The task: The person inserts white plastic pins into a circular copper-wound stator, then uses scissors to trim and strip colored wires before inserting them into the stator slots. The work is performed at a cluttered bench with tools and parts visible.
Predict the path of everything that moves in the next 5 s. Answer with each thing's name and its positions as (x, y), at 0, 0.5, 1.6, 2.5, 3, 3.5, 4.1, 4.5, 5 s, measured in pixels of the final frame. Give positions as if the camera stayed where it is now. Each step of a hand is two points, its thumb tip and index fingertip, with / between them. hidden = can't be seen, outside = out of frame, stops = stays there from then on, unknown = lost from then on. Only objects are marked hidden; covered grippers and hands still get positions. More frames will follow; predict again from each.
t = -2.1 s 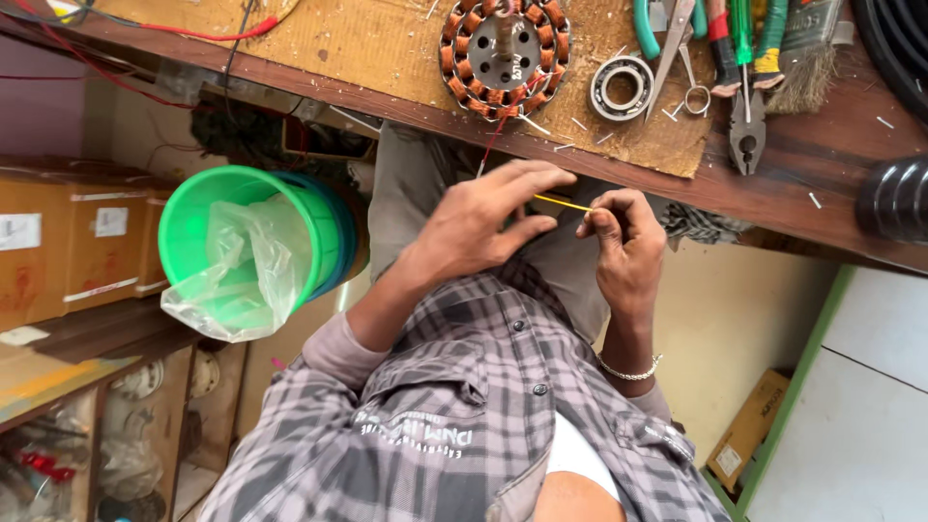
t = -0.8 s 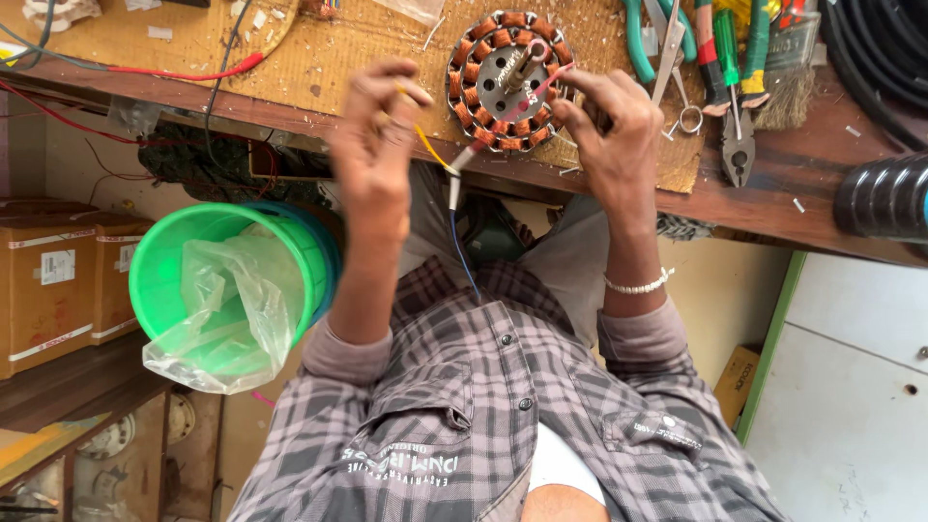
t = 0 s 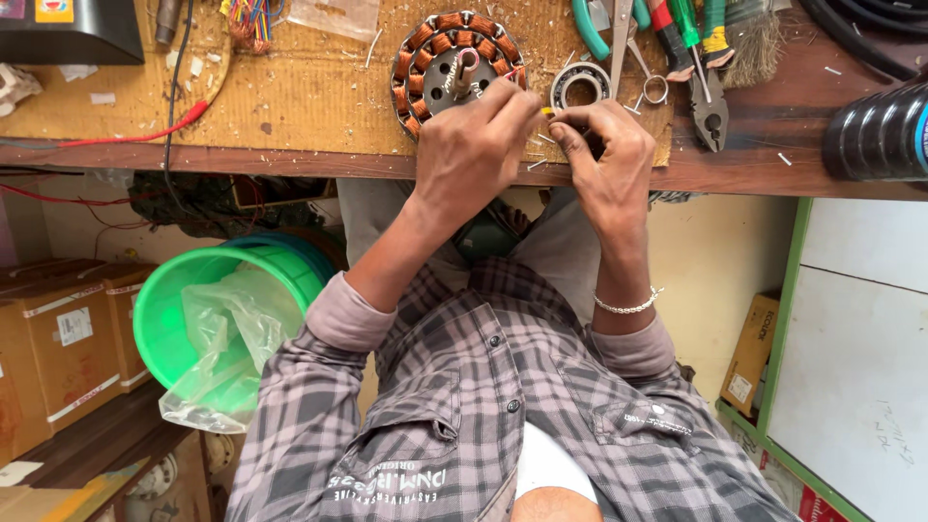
red, yellow and blue wire bundle with white sleeves: (508, 130) (513, 133) (515, 130) (503, 130) (490, 121) (491, 122) (494, 127) stops
left hand: (539, 118)/(533, 104) (527, 114)/(521, 94) (525, 114)/(531, 96) (517, 111)/(517, 90) (502, 117)/(503, 92) (498, 117)/(504, 97) (508, 106)/(505, 90) (508, 111)/(511, 96) (508, 107)/(509, 88)
right hand: (558, 126)/(562, 115) (559, 134)/(563, 126) (560, 114)/(563, 111) (532, 83)/(540, 79) (511, 119)/(518, 106) (530, 95)/(537, 93) (515, 133)/(522, 120) (525, 101)/(529, 95) (514, 112)/(514, 105)

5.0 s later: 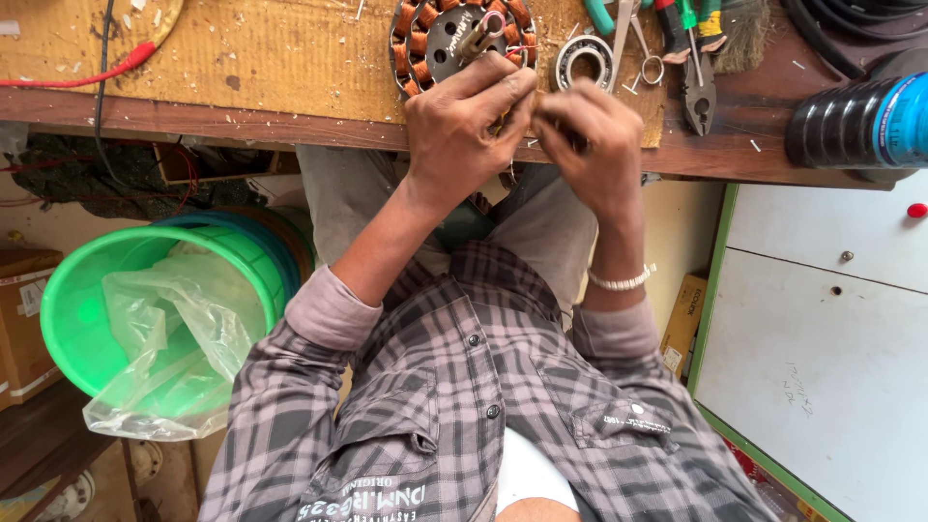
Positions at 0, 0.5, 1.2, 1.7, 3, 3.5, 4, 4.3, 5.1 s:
right hand: (531, 95)/(532, 88) (536, 106)/(547, 101) (545, 97)/(555, 93) (547, 60)/(558, 59) (553, 81)/(557, 68) (543, 89)/(549, 82) (554, 73)/(564, 65) (550, 107)/(558, 98) (553, 77)/(561, 64)

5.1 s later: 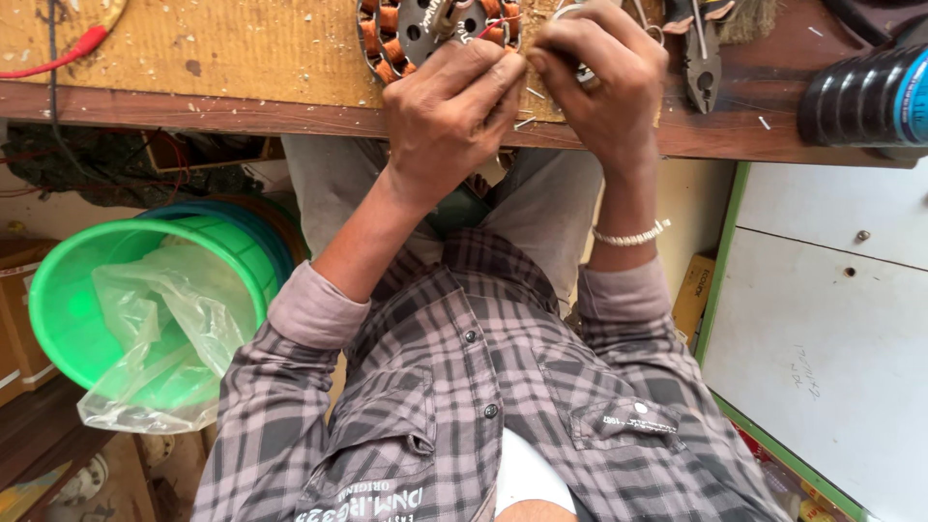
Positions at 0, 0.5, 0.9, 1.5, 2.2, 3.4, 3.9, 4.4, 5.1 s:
red, yellow and blue wire bundle with white sleeves: (503, 93) (504, 99) (497, 126) (416, 152) (431, 192) (410, 167) (416, 150) (490, 115) (522, 85)
long thin white sleeve: hidden hidden hidden (530, 131) (530, 131) (530, 131) (530, 131) (548, 128) (578, 91)
left hand: (516, 73)/(518, 55) (526, 68)/(522, 51) (515, 64)/(498, 71) (359, 41)/(357, 62) (463, 249)/(471, 216) (503, 226)/(513, 199) (444, 169)/(440, 157) (506, 143)/(524, 104) (531, 104)/(511, 94)
right hand: (539, 54)/(546, 39) (549, 38)/(564, 30) (526, 190)/(510, 186) (428, 176)/(434, 151) (475, 252)/(477, 244) (517, 228)/(546, 188) (618, 134)/(645, 121) (538, 120)/(556, 119) (605, 91)/(605, 88)

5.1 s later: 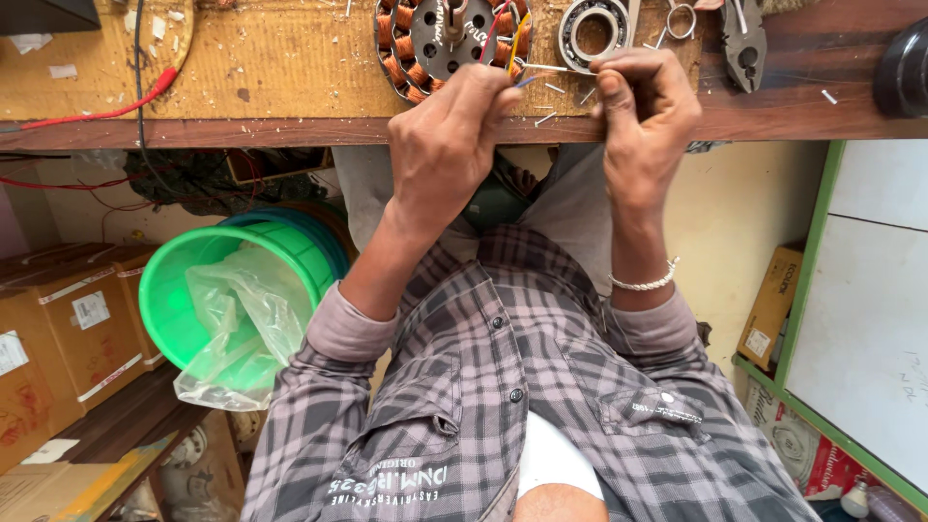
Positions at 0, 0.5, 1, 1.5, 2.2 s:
red, yellow and blue wire bundle with white sleeves: (510, 70) (520, 54) (523, 56) (525, 57) (516, 48)
left hand: (521, 87)/(501, 79) (525, 82)/(545, 49) (550, 80)/(556, 60) (552, 79)/(551, 59) (542, 74)/(535, 60)
right hand: (603, 70)/(607, 67) (607, 80)/(611, 89) (604, 89)/(608, 95) (609, 86)/(614, 93) (577, 74)/(593, 47)

